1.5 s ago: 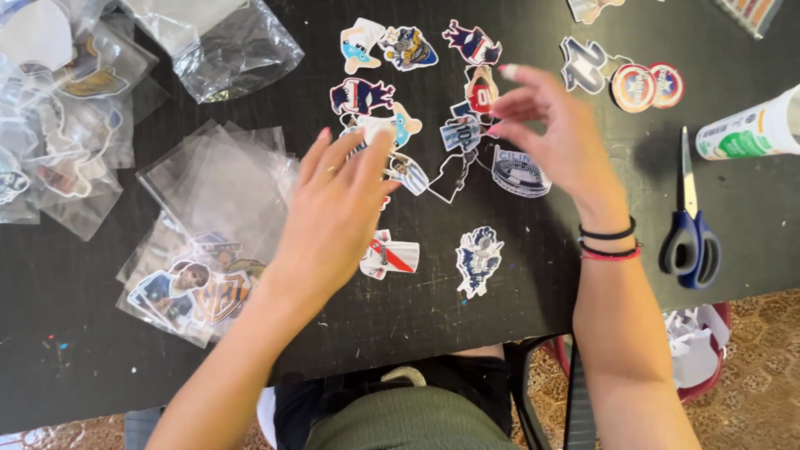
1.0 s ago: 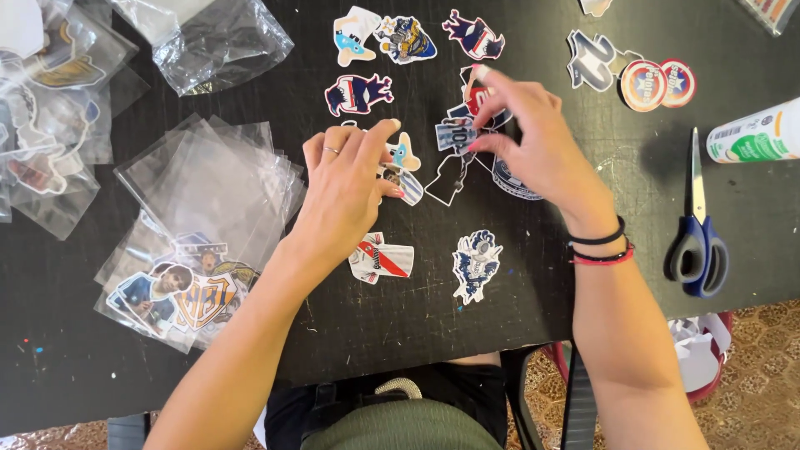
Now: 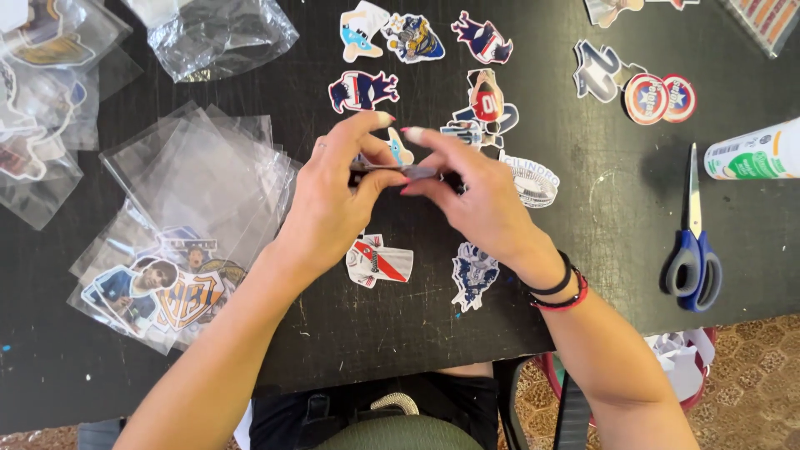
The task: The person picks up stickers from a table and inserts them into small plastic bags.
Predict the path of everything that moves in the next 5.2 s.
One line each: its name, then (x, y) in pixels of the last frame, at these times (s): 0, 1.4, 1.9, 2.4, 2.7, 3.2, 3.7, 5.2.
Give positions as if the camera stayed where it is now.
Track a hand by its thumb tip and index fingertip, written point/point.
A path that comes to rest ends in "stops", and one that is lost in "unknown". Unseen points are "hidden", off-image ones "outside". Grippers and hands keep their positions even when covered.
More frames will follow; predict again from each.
light-blue shirt footballer sticker: (392, 150) (402, 167) (356, 100) (291, 62) (108, 54) (124, 76) (130, 60) (364, 168)
second light-blue shirt footballer sticker: (362, 31) (362, 31) (359, 24) (298, 65) hidden hidden hidden hidden
raised-arms striped footballer sticker: (418, 172) (553, 100) stops
small clear plastic bag: hidden hidden hidden hidden hidden hidden outside (440, 123)
left hand: (390, 174)/(385, 124) (406, 173)/(396, 98) (335, 112)/(303, 77) (295, 99)/(240, 68) (131, 61)/(43, 62) (135, 82)/(60, 83) (142, 75)/(86, 67) (356, 167)/(359, 126)
right hand: (409, 185)/(412, 135) (403, 178)/(402, 94) (358, 65)/outside (310, 45)/(312, 34) (276, 92)/(251, 73) (198, 56)/(156, 4) outside (556, 66)/(545, 41)

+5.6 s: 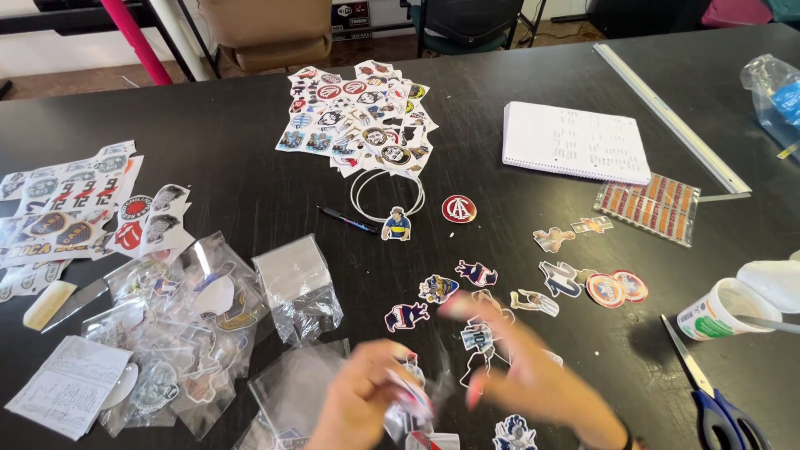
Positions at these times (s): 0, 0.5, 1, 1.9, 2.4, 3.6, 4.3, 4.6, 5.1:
light-blue shirt footballer sticker: (410, 390) (408, 373) (422, 386) (426, 376) (462, 364) (436, 353) (428, 367) (422, 394) (419, 430)
small clear plastic bag: (422, 385) (456, 390) (454, 387) (444, 391) (440, 401) (404, 430) (418, 444) (408, 427) (397, 412)
left hand: (392, 383)/(407, 358) (397, 374)/(397, 344) (411, 381)/(414, 363) (419, 374)/(404, 349) (413, 371)/(376, 327) (418, 374)/(395, 335) (418, 372)/(393, 332) (401, 357)/(381, 328) (406, 381)/(379, 330)
right hand: (470, 385)/(450, 312) (456, 343)/(451, 316) (447, 360)/(452, 336) (437, 380)/(446, 324) (464, 353)/(461, 297) (426, 347)/(410, 305) (421, 354)/(415, 307) (424, 370)/(413, 324) (422, 400)/(410, 330)

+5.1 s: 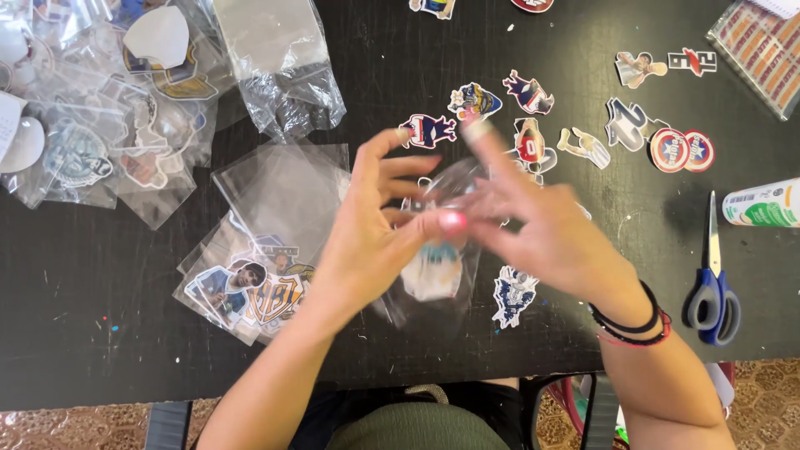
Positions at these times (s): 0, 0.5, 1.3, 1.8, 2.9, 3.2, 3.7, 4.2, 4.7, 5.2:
light-blue shirt footballer sticker: (434, 266) (440, 228) (434, 239) (394, 297) hidden hidden (247, 276) stops
small clear plastic bag: (432, 254) (455, 221) (448, 248) (408, 300) (288, 230) stops
left hand: (454, 220)/(413, 142) (420, 263)/(406, 216) (427, 260)/(409, 209) (395, 297)/(379, 236) (284, 272)/(311, 200) (291, 189)/(292, 177) (281, 105)/(290, 32) (288, 4)/(289, 12) (317, 24)/(317, 31) (377, 84)/(372, 92)
right hand: (454, 241)/(456, 152) (472, 222)/(510, 112) (468, 231)/(502, 121) (437, 290)/(432, 212) (570, 141)/(588, 102) (569, 153)/(585, 124) (603, 152)/(598, 139) (615, 153)/(614, 135) (619, 152)/(619, 133) (640, 143)/(637, 132)

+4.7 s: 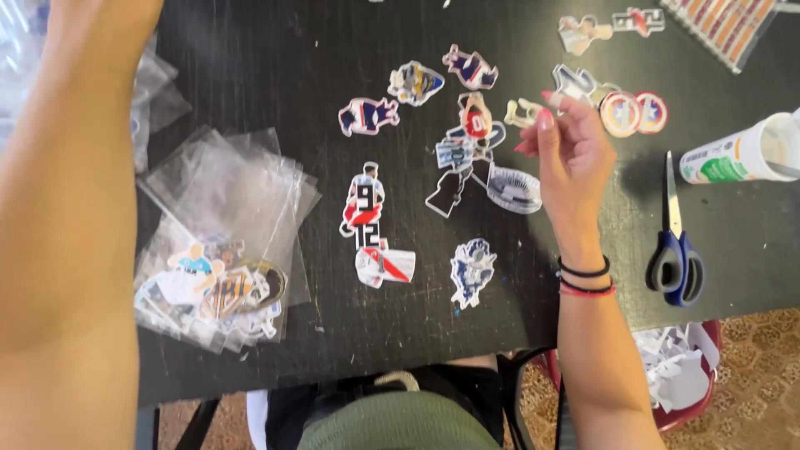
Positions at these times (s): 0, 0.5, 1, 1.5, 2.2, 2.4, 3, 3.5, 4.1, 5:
raised-arms striped footballer sticker: (522, 114) (522, 114) (522, 114) (522, 114) (522, 114) (522, 114) (522, 114) (522, 114) (527, 126) (534, 131)
small clear plastic bag: hidden hidden hidden (376, 339) (409, 338) (397, 338) (404, 344) (396, 376) (361, 342) (360, 337)
left hand: (239, 18)/(239, 26) (304, 73)/(299, 82) (387, 214)/(375, 234) (289, 312)/(308, 305) (317, 330)/(298, 325) (321, 336)/(299, 312) (318, 346)/(293, 312) (408, 413)/(408, 341) (343, 350)/(323, 315) (339, 341)/(332, 313)
right hand: (546, 116)/(548, 97) (566, 105)/(564, 94) (537, 118)/(537, 97) (452, 316)/(449, 307) (494, 299)/(480, 295) (478, 310)/(477, 297) (485, 313)/(491, 281) (419, 392)/(411, 349) (522, 136)/(533, 73) (455, 166)/(434, 115)

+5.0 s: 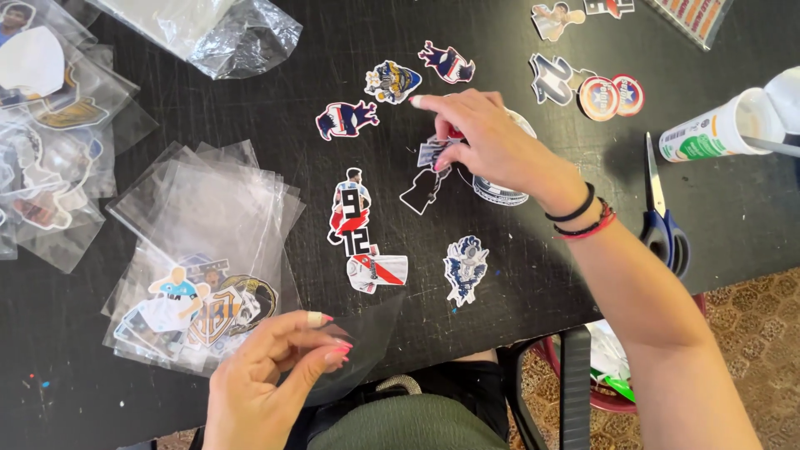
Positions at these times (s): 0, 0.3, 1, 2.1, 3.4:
raised-arms striped footballer sticker: (520, 122) (520, 122) (511, 121) (494, 84) hidden
blue-striped number 10 sticker: (436, 155) (559, 74) (549, 177) (549, 177) (554, 172)
small clear plastic bag: (356, 344) (361, 338) (360, 343) (360, 336) (338, 342)
left hand: (336, 349)/(326, 322) (334, 350)/(325, 321) (339, 352)/(330, 319) (331, 343)/(323, 315) (311, 328)/(298, 310)
right hand: (439, 162)/(414, 112) (569, 56)/outside (531, 132)/(513, 69) (505, 112)/(515, 59) (542, 195)/(604, 123)

